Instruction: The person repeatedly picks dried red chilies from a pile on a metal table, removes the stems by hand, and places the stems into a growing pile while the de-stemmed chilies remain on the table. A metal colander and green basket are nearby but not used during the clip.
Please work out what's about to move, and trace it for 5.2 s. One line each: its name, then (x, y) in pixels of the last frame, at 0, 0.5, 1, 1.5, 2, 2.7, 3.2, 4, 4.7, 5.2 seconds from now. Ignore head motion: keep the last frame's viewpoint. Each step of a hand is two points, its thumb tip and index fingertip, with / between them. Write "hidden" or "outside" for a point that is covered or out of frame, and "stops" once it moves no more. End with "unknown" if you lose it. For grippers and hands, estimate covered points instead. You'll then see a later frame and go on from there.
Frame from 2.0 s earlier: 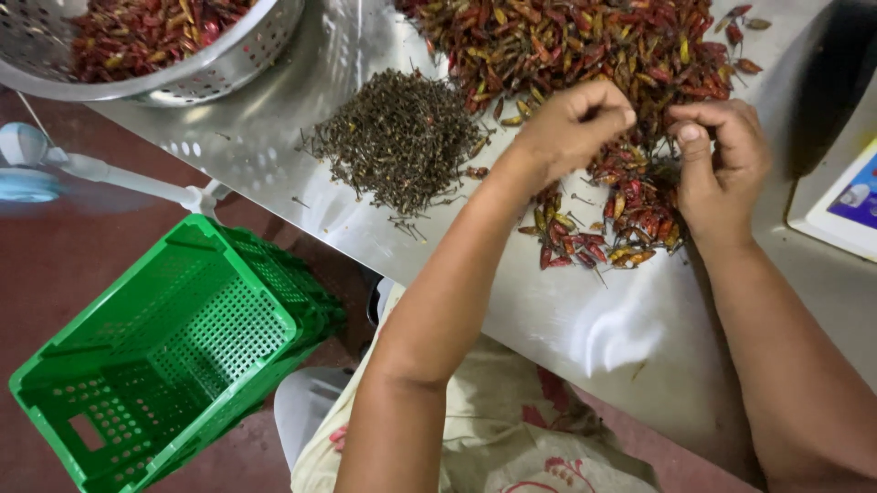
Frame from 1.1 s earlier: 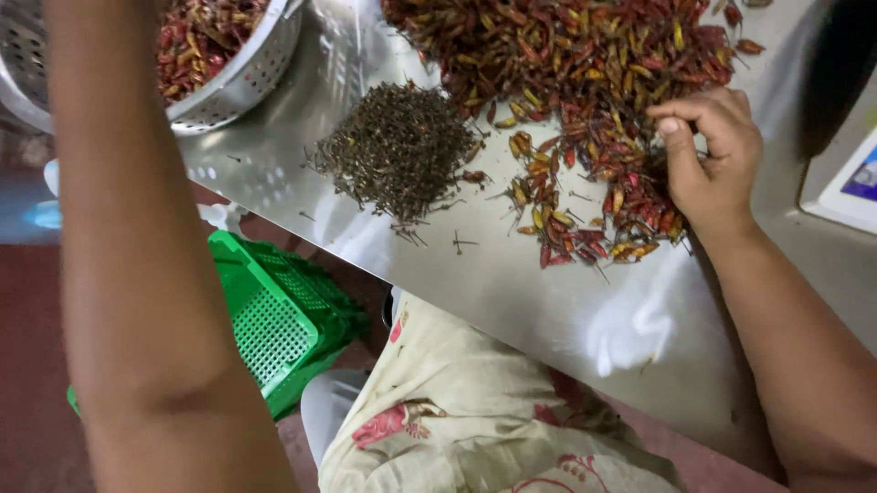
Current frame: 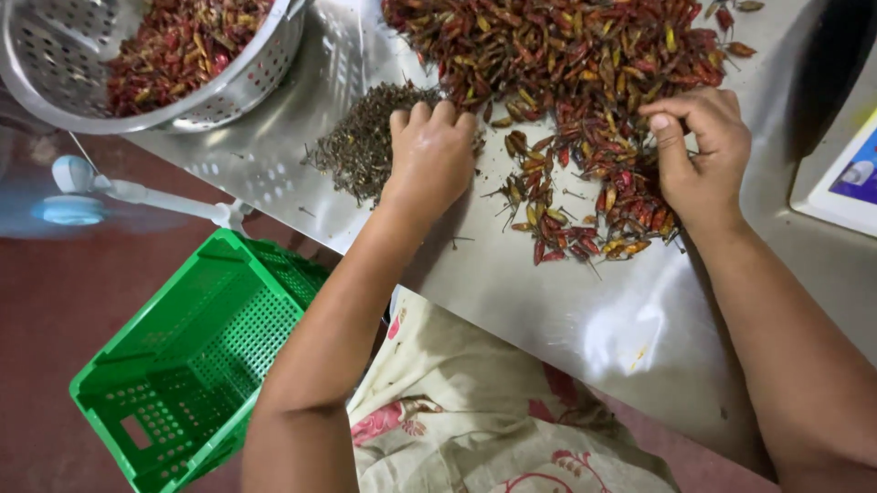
small yellow-brown dried chili: hidden hidden (632, 126) (624, 134) (618, 133) (617, 143) (619, 144) (614, 146) stops
left hand: (453, 143)/(463, 130) (478, 119)/(482, 109) (625, 134)/(621, 128) (622, 139)/(620, 142) (611, 141)/(612, 144) (610, 146)/(601, 150) (610, 151)/(599, 154) (606, 156)/(596, 156) stops
right hand: (655, 111)/(642, 114) (653, 110)/(642, 114) (646, 118)/(641, 119) (630, 129)/(631, 137) (634, 129)/(626, 141) (631, 131)/(623, 145) (630, 132)/(624, 146) (628, 137)/(619, 148) stops

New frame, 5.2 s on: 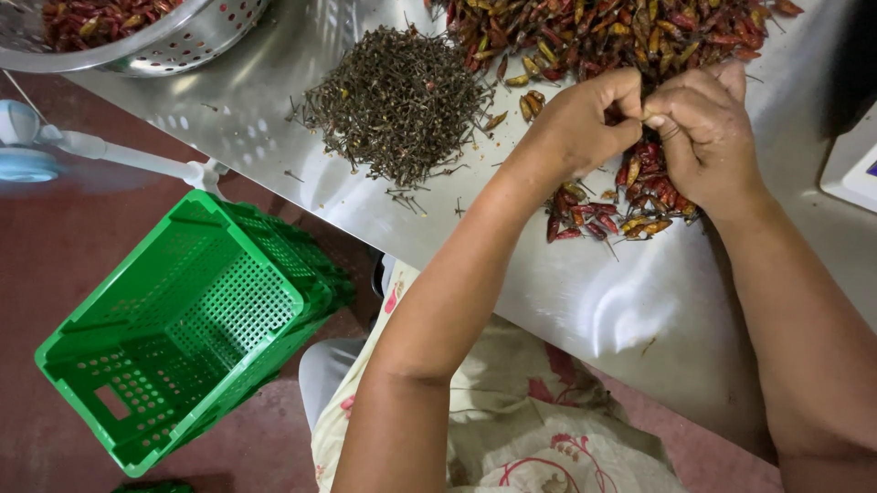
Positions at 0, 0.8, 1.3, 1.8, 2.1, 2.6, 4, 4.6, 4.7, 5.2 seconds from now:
left hand: (632, 129)/(624, 126) (629, 135)/(622, 133) (591, 63)/(587, 55) (558, 53)/(548, 71) (500, 66)/(512, 66) (546, 76)/(550, 70) (491, 10)/(501, 23) (515, 81)/(529, 63) (519, 84)/(532, 55) (535, 85)/(529, 75)
right hand: (654, 105)/(642, 118) (646, 116)/(635, 128) (682, 89)/(675, 108) (712, 76)/(707, 72) (702, 72)/(697, 75) (704, 76)/(695, 74) (700, 74)/(690, 74) (712, 75)/(706, 67) (712, 73)/(707, 67) (708, 70)/(699, 65)

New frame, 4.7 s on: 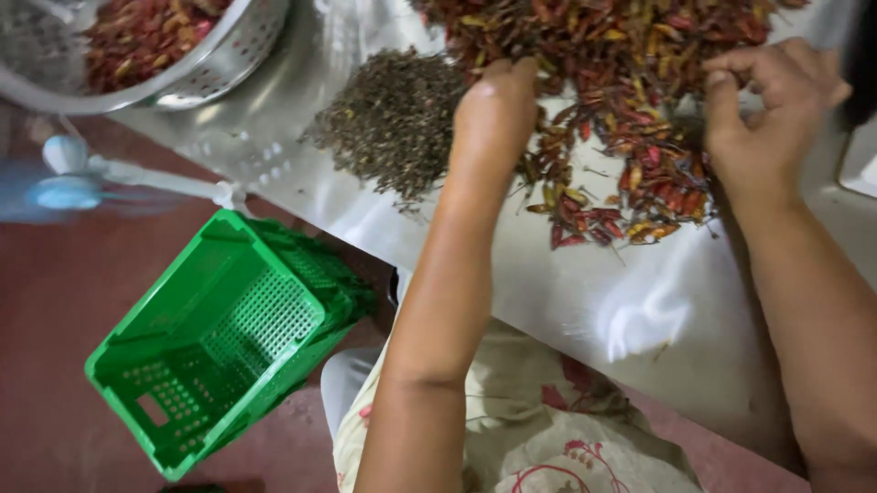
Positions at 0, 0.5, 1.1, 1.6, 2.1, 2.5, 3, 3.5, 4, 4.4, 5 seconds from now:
small orange dried chili: hidden hidden (632, 121) (657, 120) (646, 117) (644, 113) hidden hidden hidden hidden hidden
small red dried chili: hidden hidden hidden hidden hidden hidden hidden hidden (590, 96) (637, 100) (649, 115)
left hand: (520, 96)/(532, 67) (536, 96)/(530, 86) (622, 122)/(612, 128) (655, 115)/(627, 121) (641, 112)/(632, 118) (641, 113)/(639, 116) (507, 25)/(519, 44) (570, 117)/(555, 114) (591, 93)/(582, 98) (622, 85)/(625, 95) (646, 106)/(645, 109)
right hand: (716, 75)/(710, 69) (711, 71)/(702, 67) (643, 118)/(643, 100) (647, 109)/(650, 108) (648, 104)/(654, 111) (652, 101)/(656, 112) (698, 81)/(698, 89) (686, 85)/(686, 87) (680, 80)/(677, 88) (650, 114)/(659, 95) (652, 103)/(663, 106)

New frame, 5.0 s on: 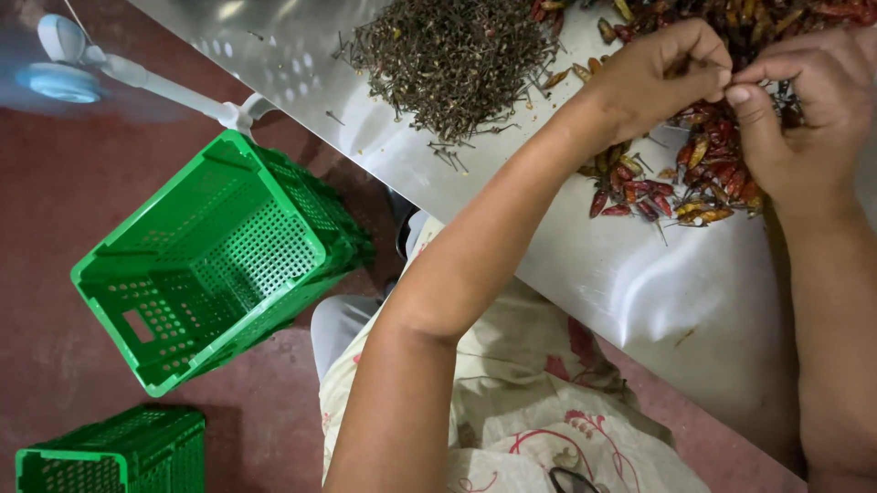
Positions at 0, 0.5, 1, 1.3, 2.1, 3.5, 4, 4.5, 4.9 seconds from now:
left hand: (726, 75)/(724, 79) (719, 85)/(707, 81) outside/(665, 15) outside (627, 74)/(616, 53) (715, 89)/(674, 98) (701, 95)/(677, 105) (717, 92)/(682, 105) (716, 61)/(691, 87)
right hand: (734, 73)/(743, 79) (739, 86)/(744, 91) (807, 53)/(804, 65) (830, 70)/(838, 63) (797, 49)/(816, 36) (712, 82)/(723, 79) (704, 91)/(706, 100) (703, 90)/(716, 98) (726, 72)/(728, 84)

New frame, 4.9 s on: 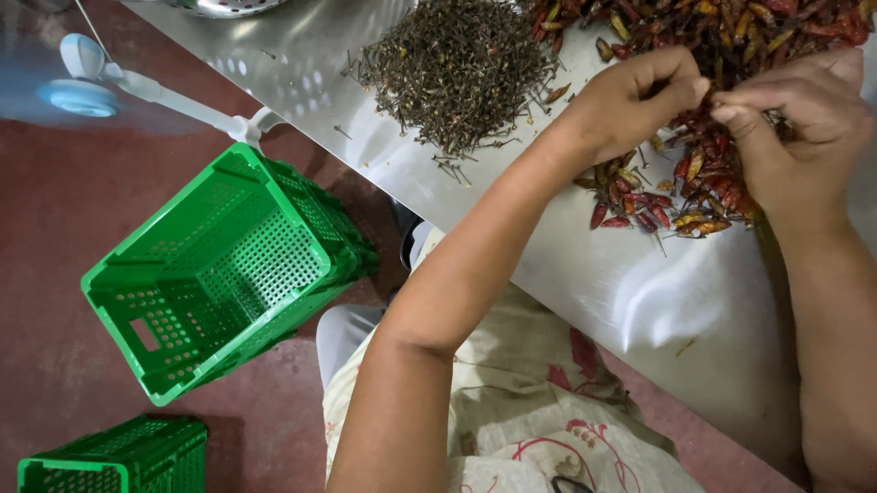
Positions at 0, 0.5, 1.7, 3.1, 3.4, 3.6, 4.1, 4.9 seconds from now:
left hand: (706, 82)/(683, 106) (703, 71)/(692, 93) (705, 99)/(701, 94) outside unknown
right hand: (717, 91)/(719, 103) (759, 75)/(764, 80) (712, 91)/(718, 97) (819, 55)/(825, 108) (829, 47)/(832, 75) (832, 46)/(831, 59) (826, 45)/(829, 60) (781, 93)/(768, 80)

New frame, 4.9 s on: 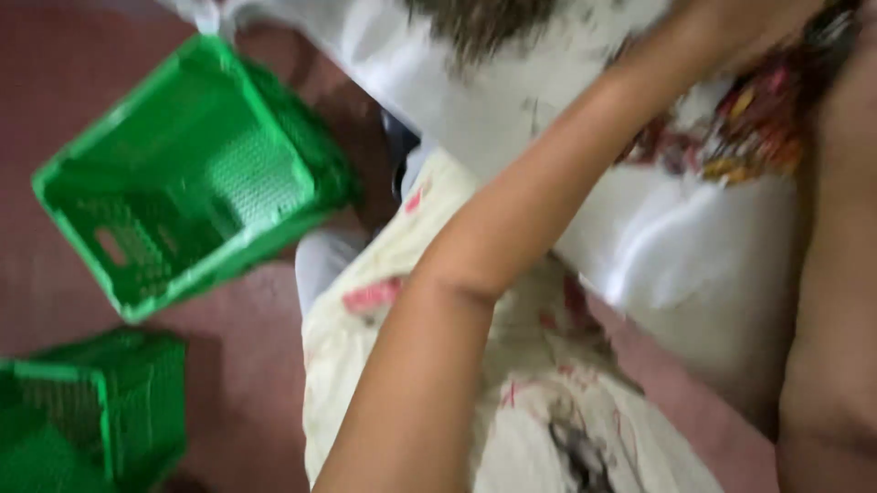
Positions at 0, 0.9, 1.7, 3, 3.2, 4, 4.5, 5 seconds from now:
small dark red dried chili: hidden (864, 14) (840, 16) hidden hidden hidden hidden hidden
small reddish-brown dried chili: hidden hidden hidden hidden hidden hidden outside (779, 18)
left hand: outside/(784, 53) (868, 5)/(868, 4) (854, 4)/(833, 13) outside outside (659, 22)/outside (744, 12)/outside (764, 28)/(762, 5)
right hand: (861, 35)/(845, 20) (857, 9)/(845, 34) outside/(842, 27) outside outside (875, 0)/outside (843, 12)/outside (792, 20)/(806, 11)

